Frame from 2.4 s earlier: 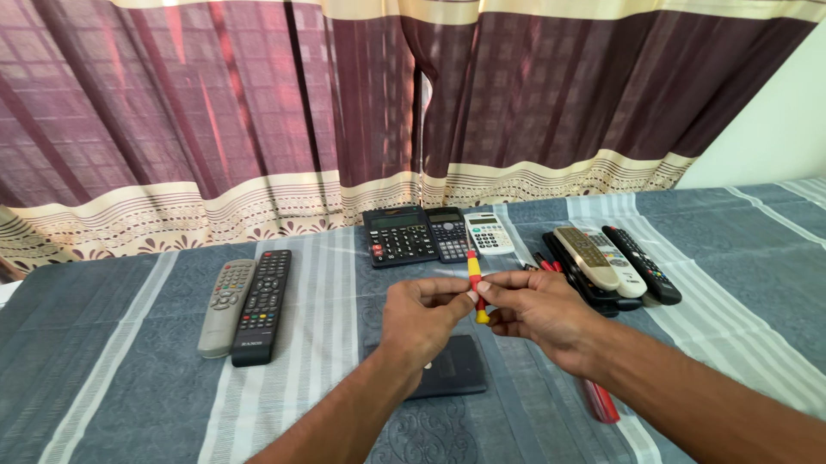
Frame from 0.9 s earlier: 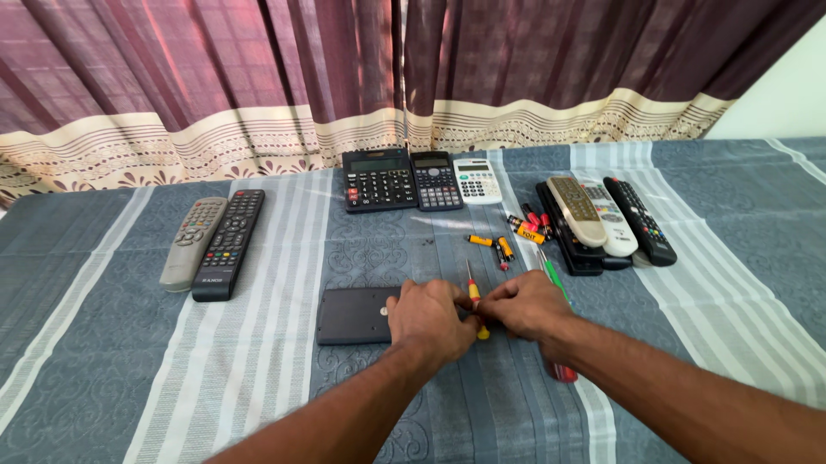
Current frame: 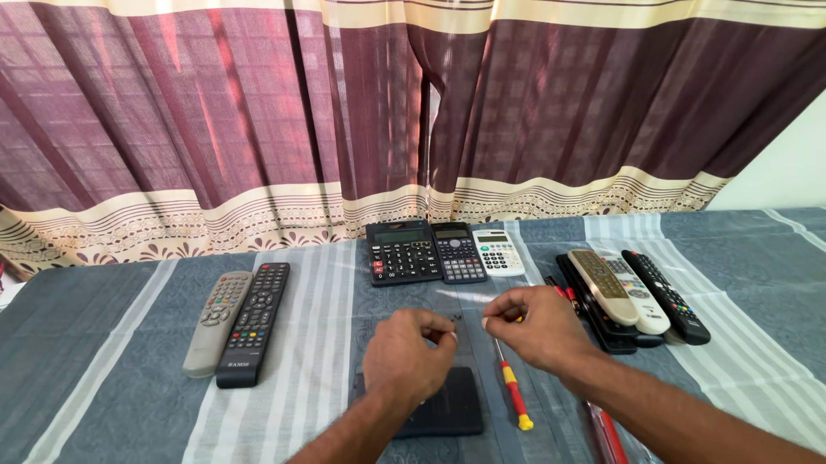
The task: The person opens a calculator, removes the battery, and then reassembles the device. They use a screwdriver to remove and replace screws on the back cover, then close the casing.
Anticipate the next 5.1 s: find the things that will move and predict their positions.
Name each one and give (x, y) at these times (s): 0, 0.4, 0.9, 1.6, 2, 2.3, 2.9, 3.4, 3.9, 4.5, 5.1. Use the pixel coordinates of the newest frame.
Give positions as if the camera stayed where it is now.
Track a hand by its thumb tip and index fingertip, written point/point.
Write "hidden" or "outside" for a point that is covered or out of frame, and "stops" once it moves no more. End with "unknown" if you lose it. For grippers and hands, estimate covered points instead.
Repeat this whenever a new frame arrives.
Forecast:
left hand: (448, 339)/(451, 332) (447, 332)/(449, 323) (444, 331)/(444, 320) (444, 334)/(444, 318) (455, 406)/(457, 363) (447, 424)/(459, 382) (457, 435)/(461, 381) stops
right hand: (487, 326)/(489, 317) (469, 321)/(471, 315) (457, 324)/(459, 318) (459, 318)/(463, 319) (470, 347)/(475, 345) (473, 375)/(476, 374) (480, 408)/(482, 405) (470, 415)/(473, 410) (470, 415)/(473, 413) (470, 415)/(470, 409) (476, 416)/(480, 404)

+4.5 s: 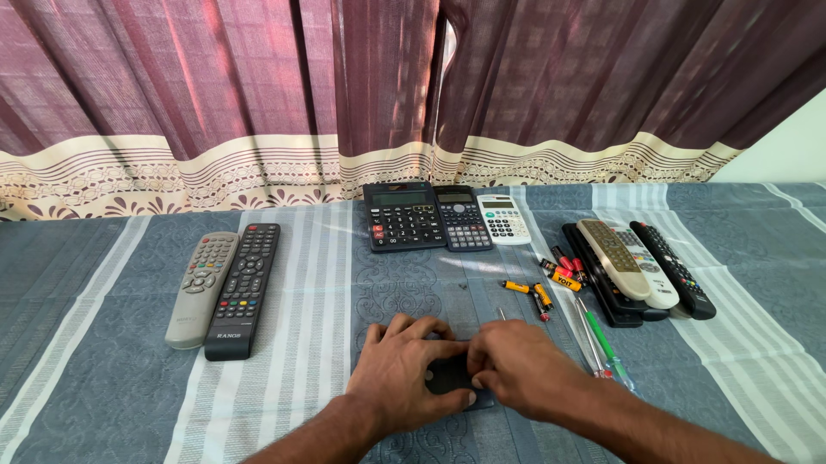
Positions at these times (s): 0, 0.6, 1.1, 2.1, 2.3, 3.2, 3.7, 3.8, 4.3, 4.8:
red and yellow screwdriver: (502, 314) (502, 314) (502, 314) (535, 340) (533, 357) (523, 360) (497, 352) (487, 365) (503, 355) (496, 369)
right hand: (479, 384)/(479, 378) (483, 385)/(486, 372) (490, 379)/(483, 368) (532, 349)/(531, 335) (527, 367)/(520, 350) (521, 376)/(513, 358) (485, 369)/(497, 358) (483, 365)/(500, 356) (507, 373)/(510, 348) (483, 356)/(535, 358)

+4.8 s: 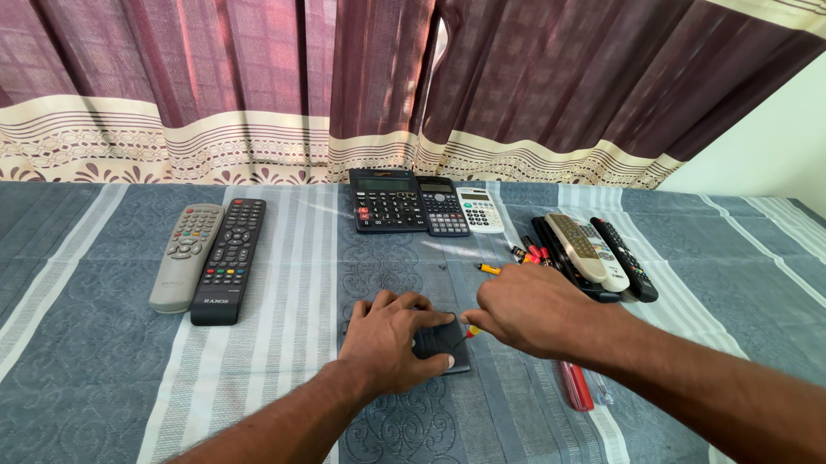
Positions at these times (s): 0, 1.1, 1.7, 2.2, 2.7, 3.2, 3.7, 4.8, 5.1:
red and yellow screwdriver: (474, 331) (488, 321) (482, 318) (489, 323) (484, 324) (482, 330) (488, 324) (480, 319) (479, 315)
right hand: (462, 321)/(508, 324) (481, 328)/(487, 297) (477, 327)/(488, 313) (471, 335)/(500, 319) (479, 335)/(490, 321) (470, 320)/(501, 323) (478, 340)/(487, 324) (471, 338)/(483, 323) (463, 335)/(481, 320)

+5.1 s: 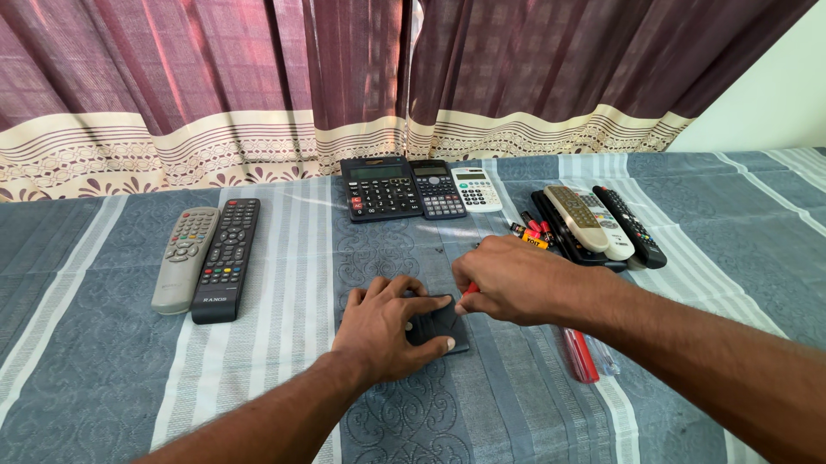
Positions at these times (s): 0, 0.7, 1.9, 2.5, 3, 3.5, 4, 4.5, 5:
red and yellow screwdriver: (470, 293) (469, 299) (474, 291) (478, 296) (471, 309) (477, 298) (470, 295) stops
right hand: (458, 314)/(476, 298) (465, 320)/(476, 303) (463, 310)/(485, 297) (464, 306)/(478, 279) (468, 300)/(499, 305) (467, 314)/(484, 302) (456, 312)/(481, 299) stops

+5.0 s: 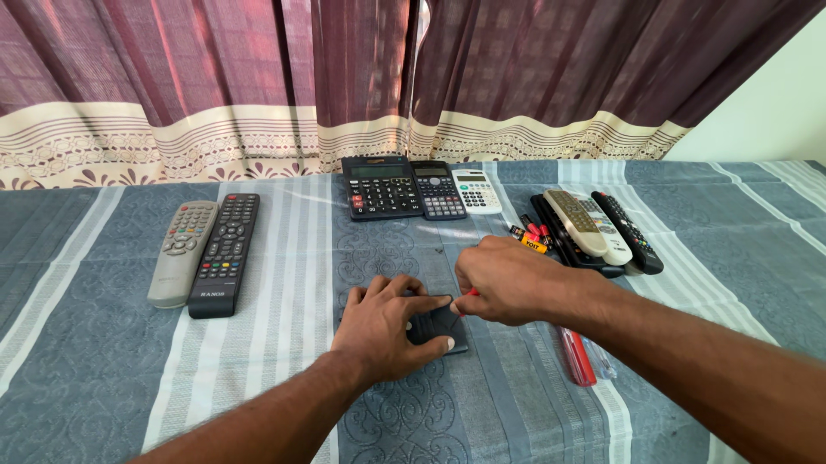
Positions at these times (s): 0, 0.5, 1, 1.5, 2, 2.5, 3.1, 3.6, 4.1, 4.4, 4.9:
red and yellow screwdriver: (470, 295) (478, 289) (473, 247) (471, 261) (487, 277) (486, 311) (480, 324) (496, 353) stops
dark gray calculator with round sticker: (425, 326) (437, 328) (434, 343) (434, 343) (434, 343) (434, 343) (407, 336) (427, 341) (403, 322) (391, 317) (385, 314)
left hand: (447, 350)/(441, 305) (447, 351)/(443, 302) (443, 249)/(439, 260) (463, 247)/(463, 235) (476, 280)/(472, 277) (477, 341)/(476, 318) (464, 330)/(462, 305) (410, 368)/(400, 295) (426, 332)/(382, 290) (406, 299)/(371, 288) (373, 312)/(371, 301)
right hand: (457, 313)/(479, 301) (464, 309)/(480, 297) (484, 242)/(473, 246) (474, 264)/(464, 269) (487, 281)/(485, 286) (485, 321)/(485, 323) (484, 325)/(489, 322) (457, 363)/(472, 341) (449, 301)/(455, 282) (429, 278)/(431, 274) (425, 301)/(419, 273)

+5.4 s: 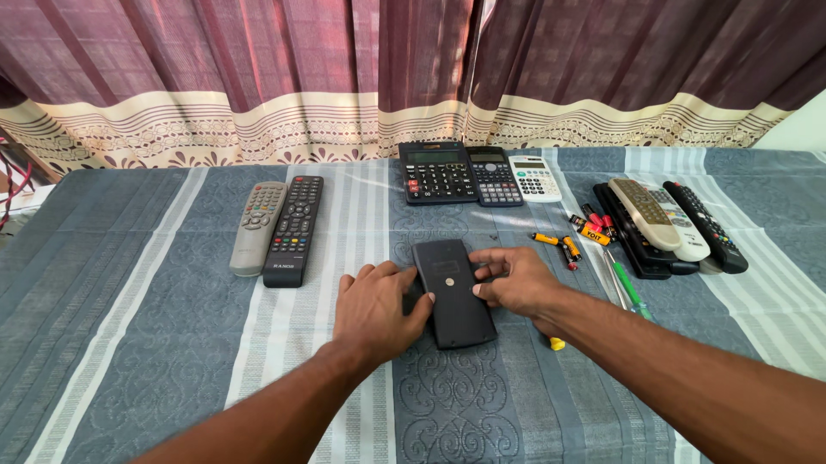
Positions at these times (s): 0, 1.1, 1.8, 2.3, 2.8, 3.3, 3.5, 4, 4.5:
dark gray calculator with round sticker: (453, 293) (476, 277) (489, 274) (494, 274) (486, 271) (481, 280) stops
left hand: (427, 301)/(412, 278) (441, 320)/(410, 258) (449, 318)/(414, 260) stops
right hand: (478, 292)/(470, 260) (477, 306)/(466, 259) (504, 242)/(498, 232) (499, 240)/(499, 235) (495, 232)/(496, 233) (471, 279)/(468, 277) stops

